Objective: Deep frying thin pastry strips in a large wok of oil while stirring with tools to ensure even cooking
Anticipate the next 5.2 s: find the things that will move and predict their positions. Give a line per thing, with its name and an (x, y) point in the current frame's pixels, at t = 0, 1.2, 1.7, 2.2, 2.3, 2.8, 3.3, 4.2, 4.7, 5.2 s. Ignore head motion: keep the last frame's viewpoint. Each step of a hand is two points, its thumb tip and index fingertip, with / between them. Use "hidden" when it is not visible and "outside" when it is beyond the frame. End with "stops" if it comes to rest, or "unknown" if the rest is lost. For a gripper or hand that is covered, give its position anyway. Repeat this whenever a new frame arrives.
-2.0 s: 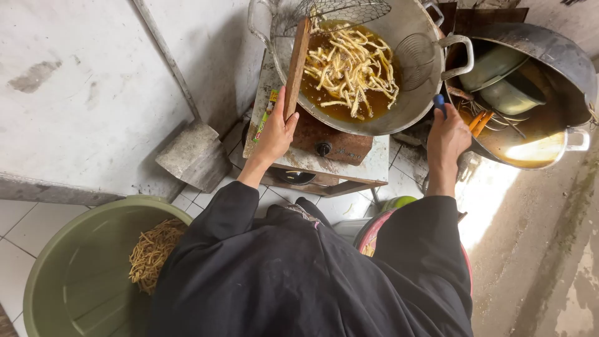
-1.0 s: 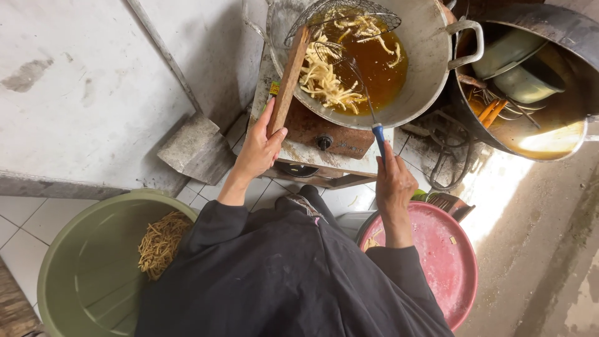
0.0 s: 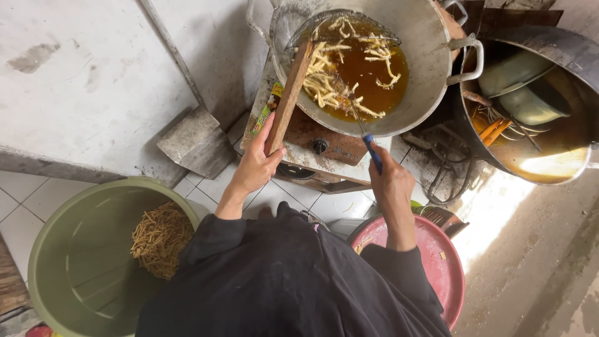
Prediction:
large wire strainer with wooden handle: (304, 51) (307, 39) (305, 43) (305, 47) (307, 52) (309, 53) (310, 50) (306, 17) (322, 43) (315, 53)
small wire skimmer with blue handle: (358, 117) (356, 82) (364, 98) (363, 100) (360, 99) (358, 104) (376, 92) (435, 70) (373, 91) (374, 102)
batch of pale pastry strips: (335, 75) (342, 69) (344, 72) (349, 71) (350, 71) (352, 69) (350, 74) (347, 66) (340, 71) (338, 84)
left hand: (286, 150)/(276, 110) (287, 140)/(278, 101) (284, 142)/(278, 103) (286, 145)/(278, 107) (286, 147)/(279, 108) (289, 146)/(282, 110) (288, 148)/(282, 112) (294, 115)/(283, 83) (304, 126)/(297, 96) (286, 148)/(281, 112)
right hand: (372, 163)/(372, 149) (373, 125)/(372, 109) (385, 146)/(386, 130) (381, 149)/(383, 135) (374, 147)/(376, 131) (369, 152)/(371, 137) (383, 140)/(388, 125) (439, 102)/(447, 96) (386, 118)/(387, 113) (383, 155)/(388, 139)

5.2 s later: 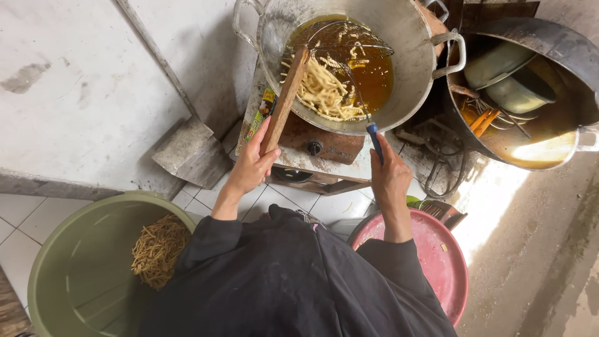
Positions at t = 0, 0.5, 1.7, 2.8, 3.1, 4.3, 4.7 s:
large wire strainer with wooden handle: (300, 58) (297, 62) (293, 52) (295, 48) (294, 39) (293, 47) (292, 58)
small wire skimmer with blue handle: (361, 101) (369, 118) (367, 100) (366, 77) (381, 76) (363, 92) (357, 110)
batch of pale pastry strips: (326, 86) (325, 88) (329, 80) (332, 78) (332, 74) (320, 77) (321, 89)
left hand: (279, 152)/(272, 117) (274, 157)/(268, 121) (277, 149)/(268, 114) (278, 149)/(269, 112) (283, 139)/(271, 103) (281, 137)/(271, 107) (269, 155)/(262, 119)
right hand: (375, 152)/(379, 137) (388, 168)/(391, 151) (391, 150)/(392, 133) (376, 124)/(380, 105) (391, 120)/(394, 105) (374, 126)/(376, 113) (374, 164)/(379, 145)

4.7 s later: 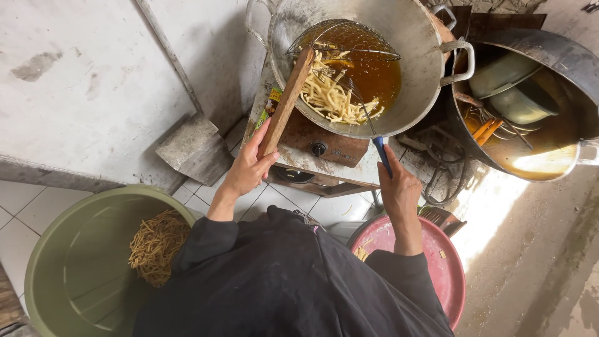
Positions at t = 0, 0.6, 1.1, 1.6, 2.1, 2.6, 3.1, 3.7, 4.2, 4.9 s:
large wire strainer with wooden handle: (305, 60) (309, 65) (308, 67) (298, 64) (302, 64) (300, 48) (307, 54) (294, 53) (292, 52) (296, 45)
small wire skimmer with blue handle: (366, 114) (380, 119) (378, 118) (366, 99) (363, 108) (429, 95) (371, 112) (352, 102) (361, 112) (358, 91)
batch of pale pastry strips: (331, 92) (336, 94) (337, 92) (338, 90) (343, 85) (343, 80) (336, 77) (318, 84) (321, 82) (334, 71)
left hand: (278, 155)/(272, 118) (282, 162)/(276, 125) (283, 162)/(276, 125) (279, 158)/(271, 125) (284, 154)/(276, 118) (289, 141)/(279, 108) (298, 141)/(287, 112) (286, 146)/(275, 114) (283, 146)/(273, 115) (287, 141)/(276, 109)
right hand: (380, 168)/(386, 149) (399, 170)/(403, 153) (392, 158)/(395, 143) (381, 142)/(383, 126) (380, 149)/(382, 133) (431, 133)/(440, 124) (383, 136)/(383, 133) (361, 156)/(365, 138) (379, 169)/(383, 152) (369, 137)/(371, 119)

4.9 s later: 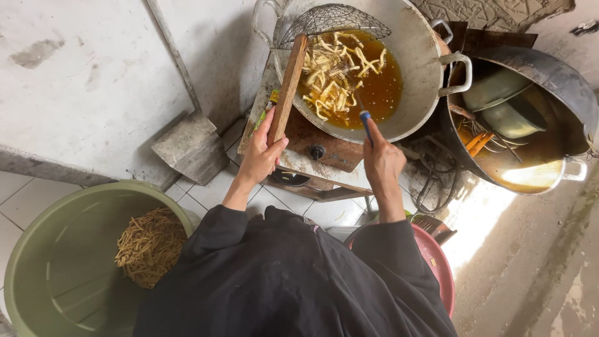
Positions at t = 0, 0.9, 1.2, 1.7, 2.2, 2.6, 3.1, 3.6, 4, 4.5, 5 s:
large wire strainer with wooden handle: (299, 47) (314, 38) (307, 33) (295, 29) (308, 48) (321, 65) (341, 66) (319, 57) (313, 66) (308, 71) (321, 75)
small wire skimmer with blue handle: (357, 95) (432, 79) (389, 81) (370, 94) (363, 120) (371, 129) (402, 97) (374, 109) (386, 132) (371, 132) (377, 126)
batch of pale pastry strips: (334, 75) (339, 72) (334, 71) (326, 78) (336, 96) (343, 101) (351, 101) (348, 95) (352, 97) stops
left hand: (286, 141)/(276, 108) (295, 131)/(287, 99) (292, 126)/(283, 95) (287, 122)/(276, 92) (293, 138)/(284, 106) (302, 153)/(293, 119) (311, 166)/(306, 128) (298, 155)/(291, 122) (297, 158)/(288, 127) (296, 162)/(285, 132) (300, 166)/(292, 133)
right hand: (365, 141)/(368, 124) (435, 109)/(440, 102) (405, 101)/(404, 97) (389, 118)/(389, 111) (378, 168)/(381, 151) (383, 186)/(388, 169) (396, 148)/(407, 132) (382, 152)/(388, 136) (400, 181)/(405, 165) (381, 179)/(385, 164) (388, 166)/(392, 149)

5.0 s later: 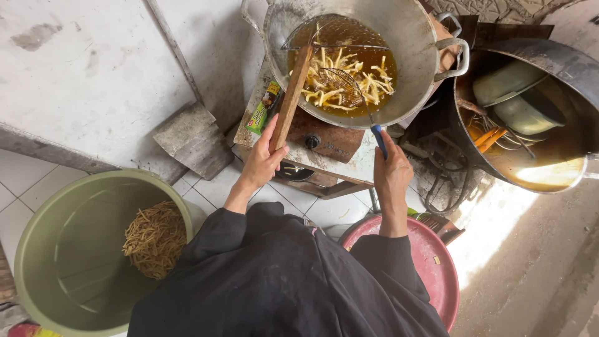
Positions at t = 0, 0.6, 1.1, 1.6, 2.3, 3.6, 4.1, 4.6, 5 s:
large wire strainer with wooden handle: (305, 56) (294, 42) (300, 51) (297, 59) (300, 60) (287, 45) (280, 42) stops
small wire skimmer with blue handle: (366, 110) (411, 90) (389, 98) (360, 105) (355, 106) (401, 86) (372, 62) (411, 73) (395, 83)
batch of pale pastry strips: (344, 80) (344, 70) (339, 74) (328, 71) (323, 75) (337, 67) (335, 67) (341, 79) (336, 78)
left hand: (286, 148)/(278, 116) (286, 134)/(275, 105) (298, 131)/(286, 108) (299, 137)/(294, 123) (291, 149)/(286, 130) (286, 139)/(277, 118) (284, 135)/(275, 116) (285, 128)/(277, 109) (287, 126)/(279, 107)
right hand: (378, 150)/(381, 133) (412, 133)/(420, 121) (394, 117)/(394, 115) (363, 135)/(369, 124) (354, 160)/(361, 141) (401, 132)/(406, 116) (388, 95)/(383, 79) (420, 111)/(426, 95) (403, 104)/(404, 101)

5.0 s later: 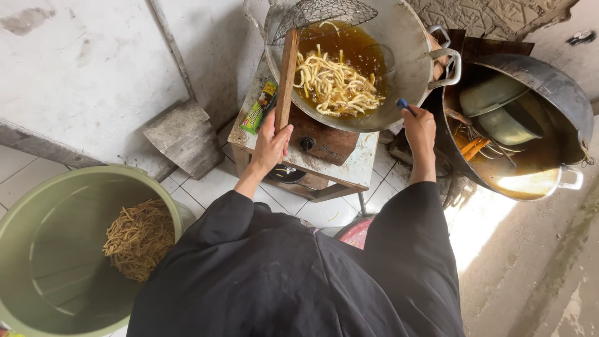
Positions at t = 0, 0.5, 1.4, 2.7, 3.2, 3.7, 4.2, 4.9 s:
large wire strainer with wooden handle: (291, 41) (299, 47) (293, 45) (297, 31) (281, 27) (274, 22) (268, 16) (270, 18)
small wire skimmer with blue handle: (394, 90) (365, 90) (360, 107) (358, 80) (344, 93) (338, 80) (332, 83) (346, 91)
batch of pale pastry strips: (337, 82) (326, 75) (322, 84) (326, 76) (323, 70) (329, 68) (328, 65) (330, 63)
left hand: (290, 127)/(283, 108) (295, 126)/(290, 109) (287, 130)/(281, 109) (278, 124)/(278, 104) (268, 116)/(266, 97) (260, 114)/(259, 95) (255, 108)/(254, 88) (256, 107)/(257, 88)
right hand: (401, 111)/(402, 108) (374, 120)/(378, 110) (370, 163)/(375, 146) (364, 133)/(367, 114) (353, 137)/(358, 121) (343, 123)/(349, 109) (351, 107)/(352, 102) (351, 142)/(358, 127)

